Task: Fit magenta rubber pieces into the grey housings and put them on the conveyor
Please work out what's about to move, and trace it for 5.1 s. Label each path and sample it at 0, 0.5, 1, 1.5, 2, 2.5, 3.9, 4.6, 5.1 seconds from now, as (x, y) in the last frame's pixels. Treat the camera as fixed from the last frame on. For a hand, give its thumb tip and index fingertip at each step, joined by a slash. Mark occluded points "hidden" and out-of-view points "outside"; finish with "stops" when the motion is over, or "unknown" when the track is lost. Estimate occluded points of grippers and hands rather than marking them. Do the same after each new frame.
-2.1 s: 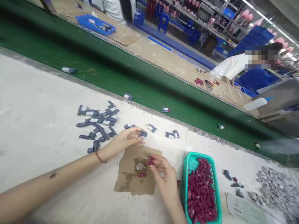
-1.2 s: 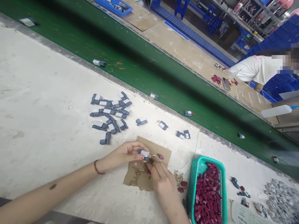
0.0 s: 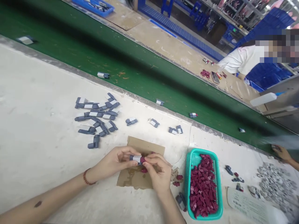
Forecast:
grey housing: (135, 159) (151, 118) (160, 114) (170, 111) (179, 107) (179, 107) hidden hidden hidden
grey housing: (160, 102) (160, 102) (160, 102) (179, 106) (142, 136) (135, 148) (137, 160) (164, 157) (194, 120)
magenta rubber piece: (143, 160) (160, 121) (168, 117) (176, 112) (183, 108) (183, 108) hidden hidden hidden
magenta rubber piece: hidden hidden hidden (208, 167) (163, 167) (138, 164) (140, 158) (172, 160) (190, 142)
left hand: (140, 162)/(140, 157) (156, 121)/(154, 115) (172, 107)/(174, 104) (184, 111)/(183, 108) (150, 141)/(147, 137) (138, 151)/(136, 147) (140, 162)/(143, 163) (164, 160)/(163, 159) (195, 121)/(195, 120)
right hand: (145, 160)/(142, 161) (197, 169)/(192, 163) (195, 169)/(191, 172) (200, 166)/(197, 160) (161, 162)/(161, 162) (144, 163)/(138, 164) (146, 159)/(145, 161) (173, 168)/(169, 161) (207, 190)/(202, 184)

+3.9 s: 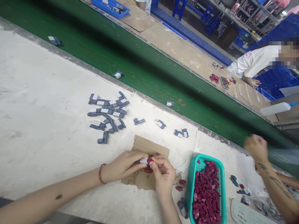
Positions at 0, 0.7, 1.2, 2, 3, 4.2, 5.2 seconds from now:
grey housing: (144, 161) (171, 161) (202, 126) (218, 128) stops
grey housing: (170, 103) (170, 103) (170, 103) (189, 121) (142, 150) (143, 166) (196, 137)
magenta rubber piece: (149, 161) (182, 166) (200, 149) (222, 130) (222, 130) (222, 130) hidden
magenta rubber piece: hidden hidden hidden hidden (148, 166) (149, 165) (200, 138)
left hand: (146, 163)/(148, 164) (170, 164)/(169, 163) (202, 127)/(202, 126) (190, 118)/(186, 125) (146, 157)/(148, 146) (145, 161)/(137, 171) (200, 141)/(196, 141)
right hand: (152, 161)/(150, 163) (179, 173)/(175, 165) (212, 200)/(207, 193) (206, 182)/(201, 184) (151, 167)/(144, 163) (152, 165)/(150, 164) (206, 187)/(203, 180)

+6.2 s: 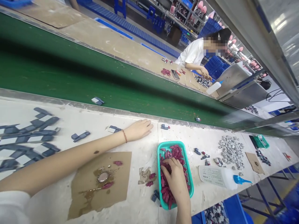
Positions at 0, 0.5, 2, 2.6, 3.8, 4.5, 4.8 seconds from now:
grey housing: (97, 101) (97, 101) (66, 159) (80, 155) (115, 160) (151, 125) (151, 125)
magenta rubber piece: hidden (169, 162) (108, 170) hidden (126, 160) (156, 124) (156, 124)
left hand: (150, 132)/(149, 131) (131, 131)/(125, 135) (90, 144)/(92, 155) (89, 157)/(92, 156) (117, 161)/(122, 160) (118, 128)/(122, 124) (109, 127)/(111, 125)
right hand: (164, 165)/(160, 166) (170, 161)/(169, 158) (107, 169)/(103, 178) (100, 169)/(98, 181) (130, 159)/(125, 161) (168, 153)/(165, 151) (166, 151)/(164, 147)

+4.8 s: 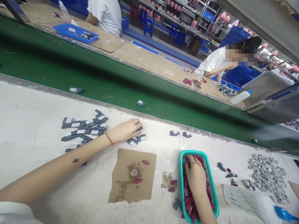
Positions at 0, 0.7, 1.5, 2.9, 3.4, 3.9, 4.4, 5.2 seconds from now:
grey housing: (141, 103) (151, 107) (115, 162) (116, 159) (114, 160) (145, 158) hidden hidden
magenta rubber piece: hidden (172, 166) (141, 169) (139, 166) (133, 166) (154, 164) hidden hidden
left hand: (140, 131)/(141, 130) (156, 110)/(156, 105) (133, 168)/(133, 168) (128, 165)/(130, 162) (128, 169)/(128, 165) (149, 162)/(152, 160) (184, 141)/(188, 135) (197, 138)/(201, 129)
right hand: (188, 162)/(185, 157) (174, 164)/(170, 165) (142, 166)/(138, 167) (141, 166)/(140, 165) (134, 167)/(133, 167) (158, 173)/(154, 166) (195, 168)/(191, 164) (194, 162)/(189, 162)

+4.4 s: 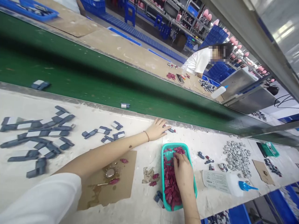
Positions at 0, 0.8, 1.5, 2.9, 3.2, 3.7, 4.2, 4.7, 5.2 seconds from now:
grey housing: (125, 106) (125, 106) (139, 108) (105, 160) (107, 168) (106, 170) (104, 174) (134, 141) (146, 131)
grey housing: (40, 85) (40, 85) (40, 85) (40, 85) (40, 85) (40, 85) (40, 85) (40, 85) (58, 109)
magenta rubber piece: hidden (170, 151) (161, 155) (113, 168) (120, 165) (112, 168) (111, 172) (141, 141) (150, 134)
left hand: (166, 133)/(170, 128) (179, 130)/(183, 121) (140, 111)/(139, 110) (91, 158)/(99, 153) (95, 166)/(101, 162) (101, 172)/(98, 167) (104, 175)/(101, 173) (138, 140)/(140, 138) (146, 114)/(151, 113)
right hand: (176, 157)/(173, 154) (175, 153)/(171, 153) (163, 155)/(159, 153) (110, 164)/(109, 174) (116, 158)/(116, 163) (109, 160)/(112, 169) (109, 164)/(110, 174) (170, 154)/(167, 151) (170, 152)/(167, 152)

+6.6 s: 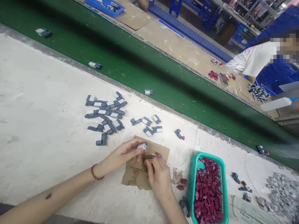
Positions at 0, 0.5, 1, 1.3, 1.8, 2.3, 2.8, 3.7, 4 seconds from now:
grey housing: (141, 146) (145, 163) (145, 166) (147, 169) (170, 147) (178, 138) stops
grey housing: (149, 92) (149, 92) (149, 92) (149, 92) (149, 92) (164, 109) (177, 124) (143, 143) (141, 149)
magenta rubber piece: (145, 162) (154, 165) (150, 166) (151, 169) (175, 149) (182, 143) stops
magenta rubber piece: hidden hidden hidden hidden hidden hidden (188, 174) (146, 163) (148, 164)
left hand: (145, 149)/(147, 148) (144, 164)/(150, 164) (146, 167)/(144, 171) (148, 167)/(145, 175) (175, 150)/(173, 151) (185, 122)/(188, 118) (177, 118)/(178, 124) (146, 146)/(147, 147) (146, 150)/(142, 150)
right hand: (148, 160)/(145, 169) (157, 159)/(154, 165) (153, 160)/(150, 169) (157, 166)/(151, 176) (198, 171)/(189, 173) (204, 166)/(199, 166) (189, 177)/(186, 172) (150, 163)/(144, 170) (151, 163)/(147, 169)

